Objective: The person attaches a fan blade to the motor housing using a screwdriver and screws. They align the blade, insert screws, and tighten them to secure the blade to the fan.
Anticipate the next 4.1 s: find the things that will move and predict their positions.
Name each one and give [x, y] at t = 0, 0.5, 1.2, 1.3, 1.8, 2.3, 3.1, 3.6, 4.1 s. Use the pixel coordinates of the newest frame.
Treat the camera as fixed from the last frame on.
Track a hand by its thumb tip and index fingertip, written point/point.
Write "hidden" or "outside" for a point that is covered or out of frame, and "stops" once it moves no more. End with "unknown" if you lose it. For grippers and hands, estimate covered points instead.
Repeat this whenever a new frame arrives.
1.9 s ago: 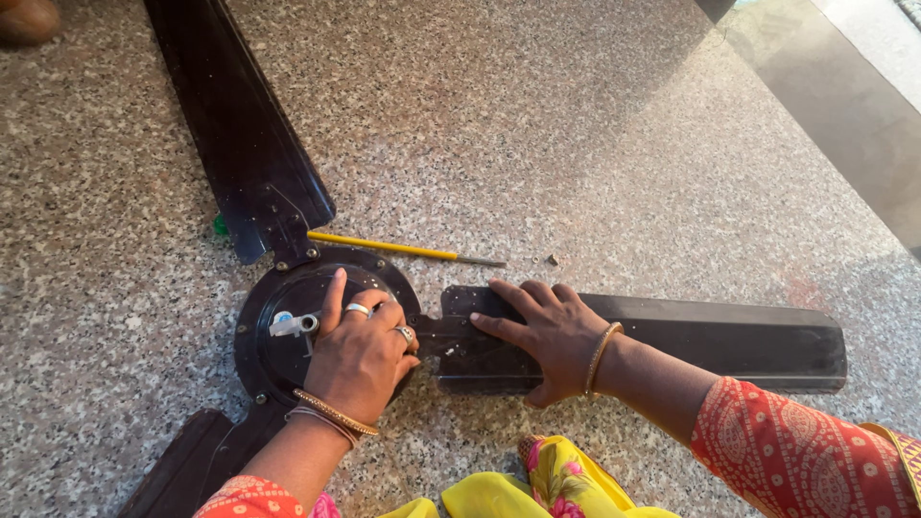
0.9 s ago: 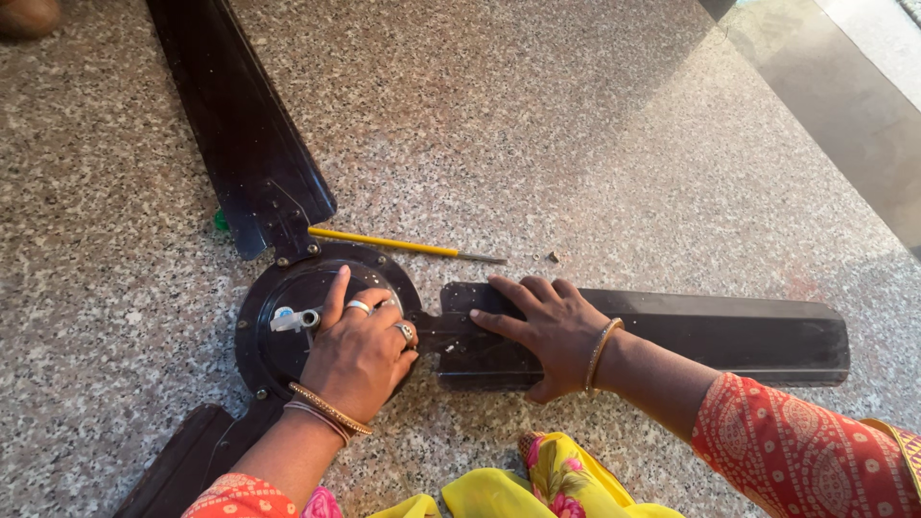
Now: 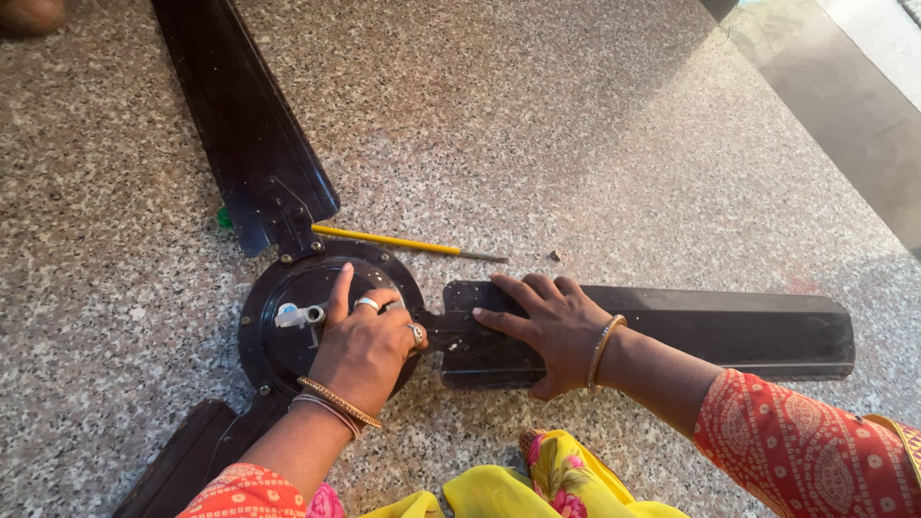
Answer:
left hand: [413, 336]/[420, 344] [418, 364]/[426, 333] [414, 351]/[420, 340] [413, 356]/[422, 340] [417, 354]/[413, 344] [413, 357]/[414, 346] [414, 357]/[420, 341] [415, 358]/[412, 346] [420, 369]/[415, 339]

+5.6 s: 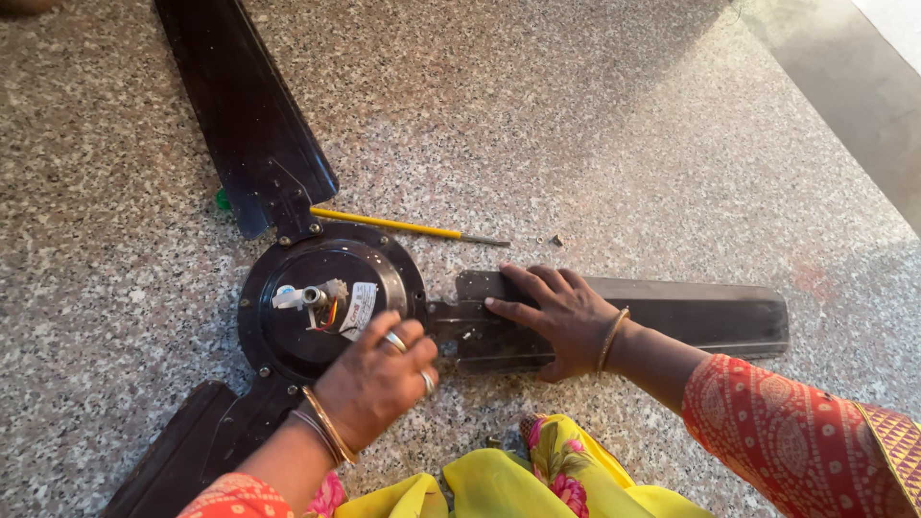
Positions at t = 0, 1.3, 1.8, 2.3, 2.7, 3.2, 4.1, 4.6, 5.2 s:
small metal screw: hidden hidden hidden hidden [474, 329] [469, 325] [474, 332] [484, 320] [498, 306]
left hand: [423, 379]/[430, 376] [403, 388]/[408, 386] [401, 387]/[388, 402] [418, 372]/[416, 377] [461, 333]/[454, 333] [456, 321]/[456, 327] [460, 328]/[459, 332] [468, 316]/[474, 321] [481, 311]/[489, 307]
right hand: [540, 379]/[489, 301] [506, 449]/[491, 444] [501, 403]/[503, 400] [500, 371]/[497, 360] [490, 323]/[493, 309] [480, 333]/[485, 317] [480, 343]/[482, 324] [493, 336]/[497, 320] [507, 311]/[512, 297]

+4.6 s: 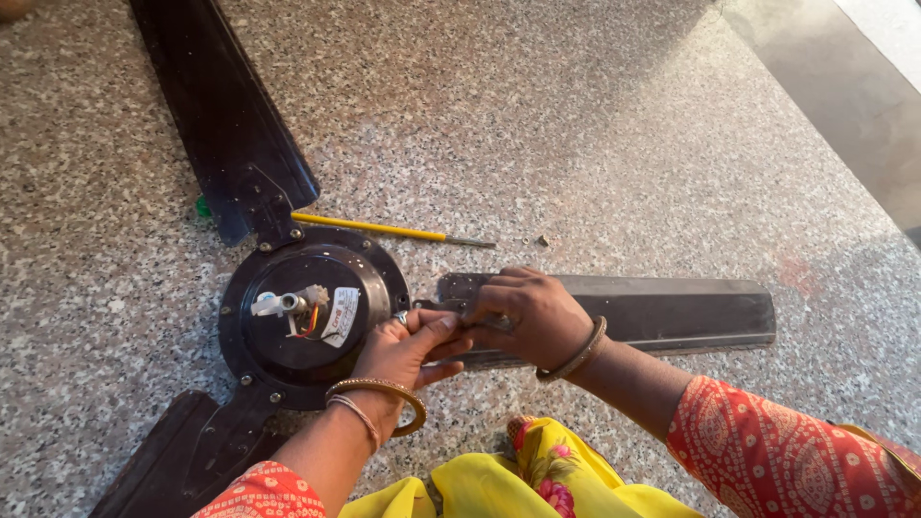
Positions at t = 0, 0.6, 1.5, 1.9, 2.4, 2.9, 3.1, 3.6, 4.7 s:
detached dark brown fan blade: [597, 317] [597, 317] [590, 315] [601, 308] [617, 299] [604, 298] [597, 305] [602, 324] [593, 333]
small metal screw: [462, 322] [477, 307] [531, 288] [514, 291] [508, 285] [518, 241] [519, 253] [508, 278] [502, 272]
left hand: [447, 319]/[453, 323] [460, 313]/[469, 308] [465, 340]/[406, 306] [473, 320]/[422, 288] [461, 316]/[435, 292] [443, 295]/[426, 285] [431, 303]/[418, 292] [412, 344]/[405, 299] [429, 337]/[442, 316]
right hand: [471, 337]/[475, 321] [486, 313]/[491, 298] [538, 296]/[536, 284] [520, 300]/[515, 289] [519, 296]/[515, 283] [524, 253]/[521, 241] [528, 258]/[526, 253] [513, 283]/[513, 275] [507, 278]/[505, 268]

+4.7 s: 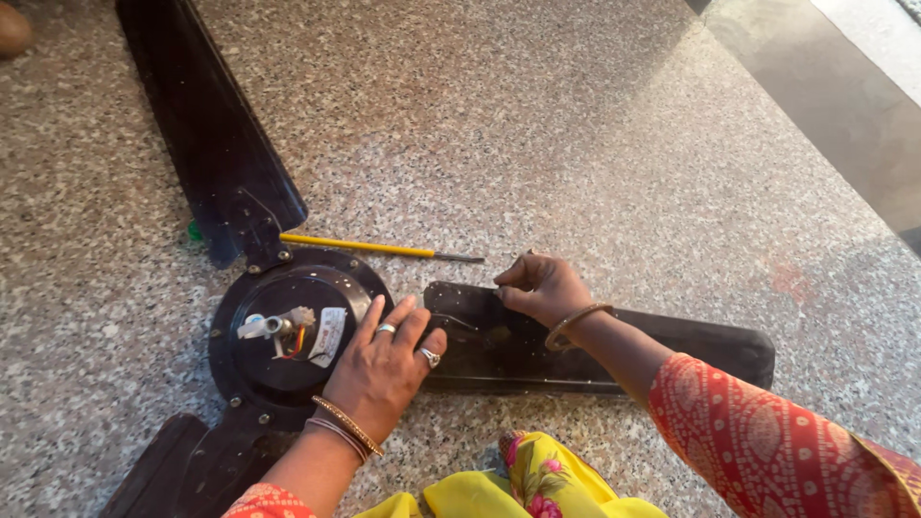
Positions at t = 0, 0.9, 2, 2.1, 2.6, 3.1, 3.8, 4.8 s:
detached dark brown fan blade: [590, 348] [581, 369] [580, 363] [578, 363] [575, 362] [572, 370] [571, 375] [580, 368]
small metal screw: [498, 288] [492, 303] [477, 301] [467, 296] [402, 313] hidden hidden [397, 316]
left hand: [425, 357]/[437, 336] [396, 396]/[421, 353] [416, 382]/[430, 346] stops
right hand: [503, 294]/[501, 284] [496, 309]/[495, 300] [480, 307]/[479, 297] [472, 306]/[469, 293] [412, 319]/[408, 306] [401, 329]/[394, 316] [407, 321]/[392, 316] [405, 323]/[402, 310]

